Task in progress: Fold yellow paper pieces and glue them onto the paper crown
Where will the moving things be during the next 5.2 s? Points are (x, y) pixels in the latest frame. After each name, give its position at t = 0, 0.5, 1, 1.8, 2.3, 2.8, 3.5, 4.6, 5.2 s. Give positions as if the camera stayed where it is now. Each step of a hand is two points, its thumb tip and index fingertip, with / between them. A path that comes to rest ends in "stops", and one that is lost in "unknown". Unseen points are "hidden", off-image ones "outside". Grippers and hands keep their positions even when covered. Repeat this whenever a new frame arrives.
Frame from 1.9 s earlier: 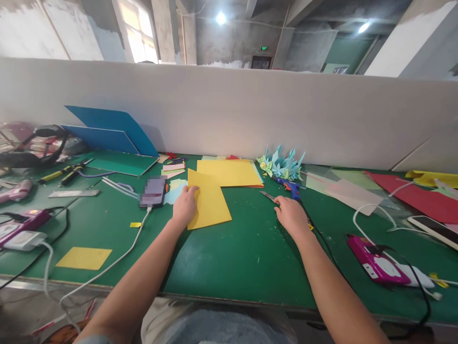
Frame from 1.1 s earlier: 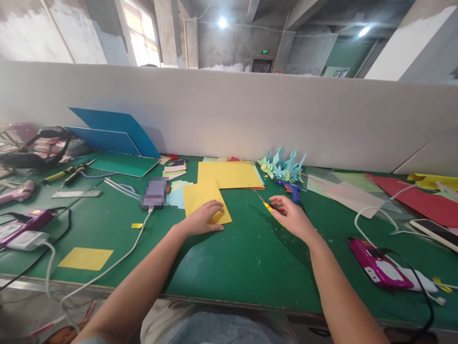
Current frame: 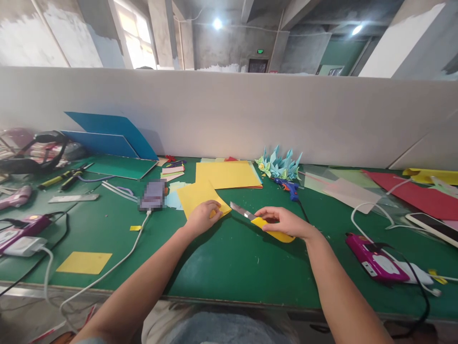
yellow utility knife: (263, 224) (257, 227) (256, 226) (252, 231) (254, 231) (252, 221) (248, 214) (250, 219) (243, 210)
yellow paper sheet: (203, 203) (203, 204) (203, 204) (202, 203) (202, 204) (202, 204) (203, 205) (205, 218) (205, 218)
left hand: (221, 211)/(221, 215) (222, 211)/(222, 214) (221, 211)/(227, 208) (221, 214)/(230, 212) (221, 214)/(228, 209) (220, 214)/(223, 205) (221, 216)/(224, 207) (220, 210)/(222, 203) (221, 211)/(219, 201)
right hand: (260, 229)/(254, 219) (256, 226)/(249, 223) (252, 233)/(239, 221) (246, 231)/(237, 227) (249, 229)/(240, 226) (244, 221)/(235, 218) (241, 214)/(232, 213) (244, 220)/(234, 219) (235, 211)/(227, 210)

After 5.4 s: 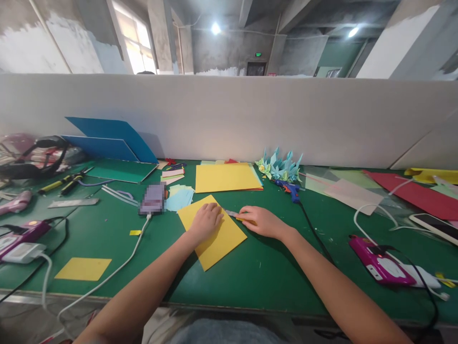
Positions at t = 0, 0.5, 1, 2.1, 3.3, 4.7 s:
yellow utility knife: (245, 220) (244, 218) (237, 210) (254, 205) stops
cut yellow paper pieces: hidden hidden hidden (220, 234) (220, 215) (233, 222)
left hand: (221, 214)/(222, 209) (220, 213)/(217, 203) (220, 213)/(215, 202) (208, 202)/(205, 197) (215, 198)/(215, 203) (225, 211)/(222, 214)
right hand: (243, 220)/(232, 219) (239, 218)/(230, 216) (229, 209)/(221, 207) (238, 217)/(227, 211) (229, 213)/(228, 201) (229, 220)/(229, 214)

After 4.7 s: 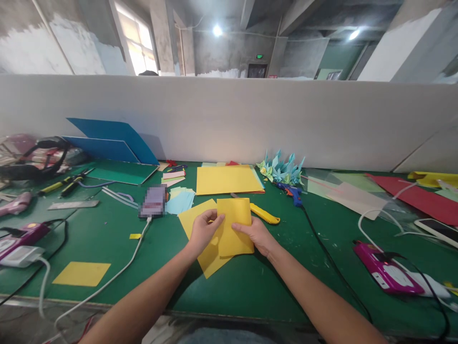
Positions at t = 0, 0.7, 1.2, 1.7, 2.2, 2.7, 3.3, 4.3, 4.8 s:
cut yellow paper pieces: (235, 226) (235, 226) (235, 226) (234, 227) (229, 223) (227, 234) (224, 246) (222, 251) (221, 252)
left hand: (227, 215)/(224, 218) (227, 214)/(226, 218) (228, 216)/(225, 220) (230, 217)/(227, 221) (221, 211)/(212, 193) (218, 222)/(222, 224) (217, 241)/(217, 240) (225, 258)/(226, 240) (228, 264)/(227, 238)
right hand: (231, 225)/(230, 217) (230, 224)/(230, 216) (230, 224)/(230, 217) (229, 225)/(230, 218) (235, 216)/(234, 218) (229, 226)/(233, 229) (232, 234)/(225, 229) (234, 239)/(227, 234) (230, 225)/(223, 220)

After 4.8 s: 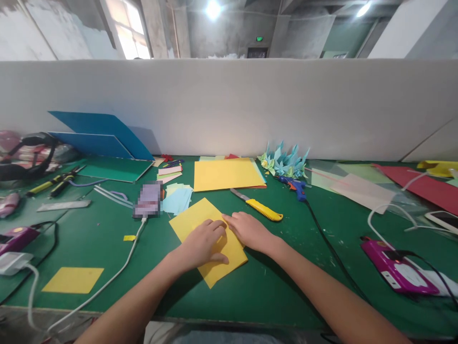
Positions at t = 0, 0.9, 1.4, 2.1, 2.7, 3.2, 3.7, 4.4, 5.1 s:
yellow utility knife: (258, 205) (255, 206) (265, 224) (262, 239) (263, 234) (260, 228) (255, 226) (258, 223) (253, 217)
cut yellow paper pieces: (220, 252) (222, 249) (216, 248) (213, 244) (211, 245) (213, 239) stops
left hand: (228, 266)/(226, 238) (238, 282)/(242, 245) (227, 270)/(228, 242) (223, 266)/(226, 241) (222, 231)/(223, 233) (220, 235)/(221, 227) (232, 251)/(238, 233) stops
right hand: (229, 224)/(222, 218) (252, 211)/(247, 197) (270, 223)/(252, 219) (272, 237)/(254, 237) (275, 234)/(254, 233) (266, 230)/(248, 226) (251, 230)/(241, 225) (255, 226)/(244, 223) (248, 221)/(238, 220)

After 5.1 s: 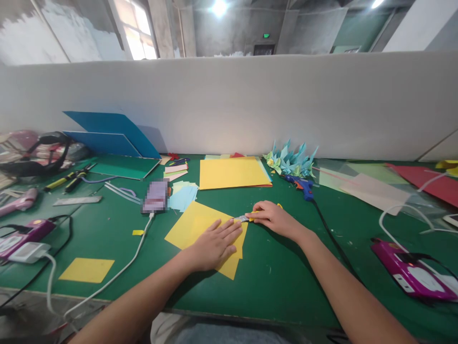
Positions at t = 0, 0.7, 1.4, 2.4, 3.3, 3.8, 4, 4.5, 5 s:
yellow utility knife: (258, 215) (260, 211) (253, 215) (242, 212) (243, 201) (260, 201) (261, 202) (267, 204) (267, 204)
left hand: (237, 247)/(244, 232) (236, 248)/(237, 228) (237, 251)/(230, 228) (238, 253)/(228, 219) (237, 255)/(228, 221) (191, 204)/(179, 191) (176, 195)/(163, 185) (188, 197)/(182, 185) (218, 238)/(218, 216)
right hand: (253, 219)/(243, 217) (257, 215)/(246, 215) (249, 219)/(240, 218) (236, 217)/(228, 215) (244, 202)/(237, 198) (256, 201)/(252, 195) (250, 201)/(244, 196) (235, 218)/(230, 207) (237, 241)/(224, 212)

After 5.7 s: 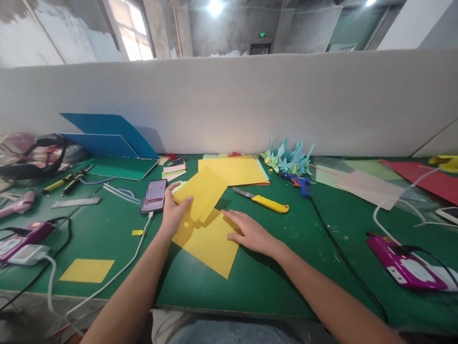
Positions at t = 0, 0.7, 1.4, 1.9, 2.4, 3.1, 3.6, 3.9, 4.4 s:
yellow paper sheet: (209, 240) (242, 212) (224, 216) (228, 225) (228, 224) (227, 221) (228, 215) (231, 217) (232, 218)
cut yellow paper pieces: (201, 194) (213, 212) (229, 237) stops
right hand: (227, 238)/(218, 213) (267, 199)/(265, 193) (249, 207)/(241, 196) (242, 216)/(239, 216) (237, 231)/(233, 224) (236, 210)/(237, 206) (245, 199)/(241, 194) (235, 208)/(235, 202) (235, 208)/(236, 201)

